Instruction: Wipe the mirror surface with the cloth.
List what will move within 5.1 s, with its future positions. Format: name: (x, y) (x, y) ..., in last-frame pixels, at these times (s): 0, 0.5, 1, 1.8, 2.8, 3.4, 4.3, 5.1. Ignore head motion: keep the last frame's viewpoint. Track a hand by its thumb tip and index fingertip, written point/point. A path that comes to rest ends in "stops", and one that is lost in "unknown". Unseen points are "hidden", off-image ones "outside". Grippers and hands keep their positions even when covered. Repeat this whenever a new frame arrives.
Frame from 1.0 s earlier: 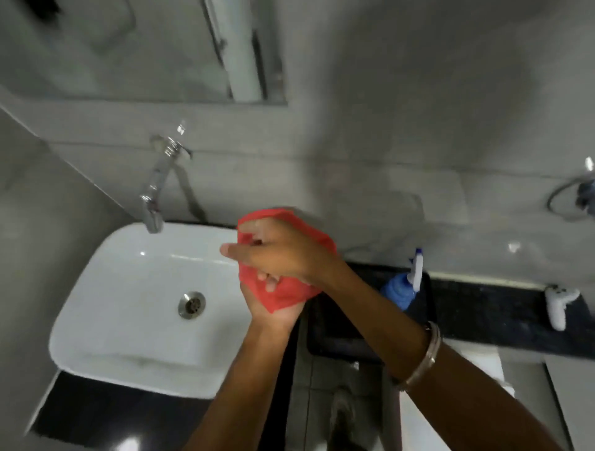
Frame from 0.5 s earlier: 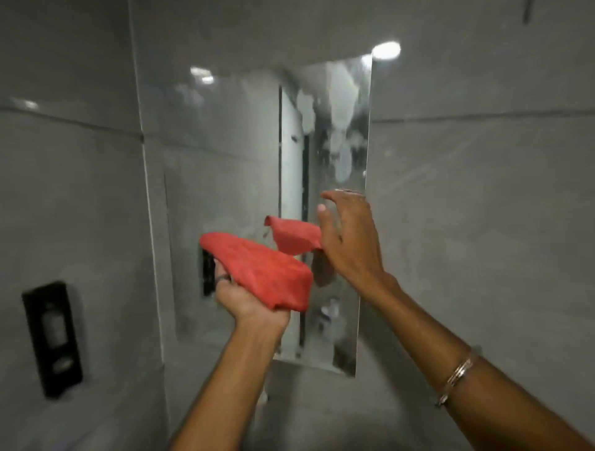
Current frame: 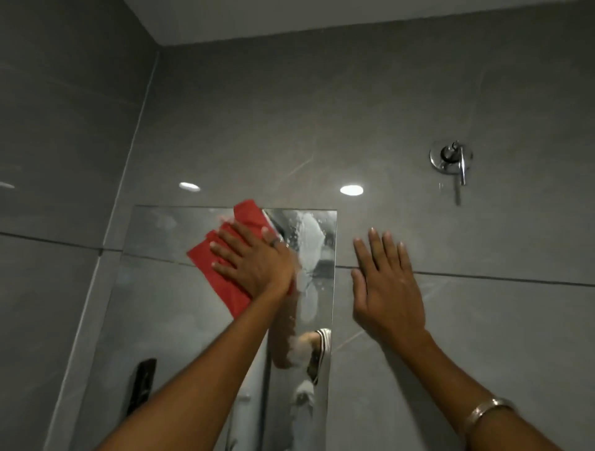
red cloth: (239, 258) (301, 302) (305, 240) (299, 404) (310, 224) (218, 230) (154, 296) outside
left hand: (265, 234)/(232, 229) (340, 298)/(317, 264) (341, 237)/(320, 204) (339, 414)/(319, 368) (345, 226)/(329, 193) (245, 233)/(238, 203) (179, 294)/(168, 263) outside
right hand: (357, 271)/(364, 237) (381, 281)/(390, 252) (369, 298)/(379, 262) (366, 371)/(379, 332) (365, 276)/(377, 239) (251, 242)/(264, 207) (209, 299)/(220, 260) outside/(208, 406)

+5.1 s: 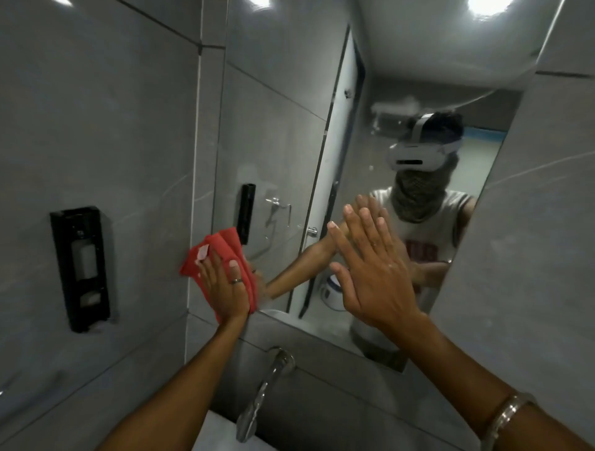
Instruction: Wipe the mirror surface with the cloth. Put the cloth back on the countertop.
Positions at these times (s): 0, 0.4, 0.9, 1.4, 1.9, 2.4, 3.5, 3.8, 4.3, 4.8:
red cloth: (220, 271) (312, 305) (353, 269) (429, 171) (438, 41) (242, 59) (236, 218) (286, 291) (441, 432) outside
left hand: (233, 261)/(210, 252) (334, 304)/(313, 281) (381, 263)/(357, 230) (479, 175)/(468, 127) (481, 62)/outside (263, 35)/(231, 19) (258, 211)/(231, 189) (308, 280)/(276, 267) (436, 418)/(424, 379) outside
right hand: (335, 259)/(338, 217) (408, 292)/(413, 250) (487, 277)/(498, 234) (524, 225)/(546, 179) (493, 119)/(520, 64) (362, 132)/(383, 79) (375, 245)/(384, 203) (391, 285)/(396, 245) (533, 431)/(526, 398) outside

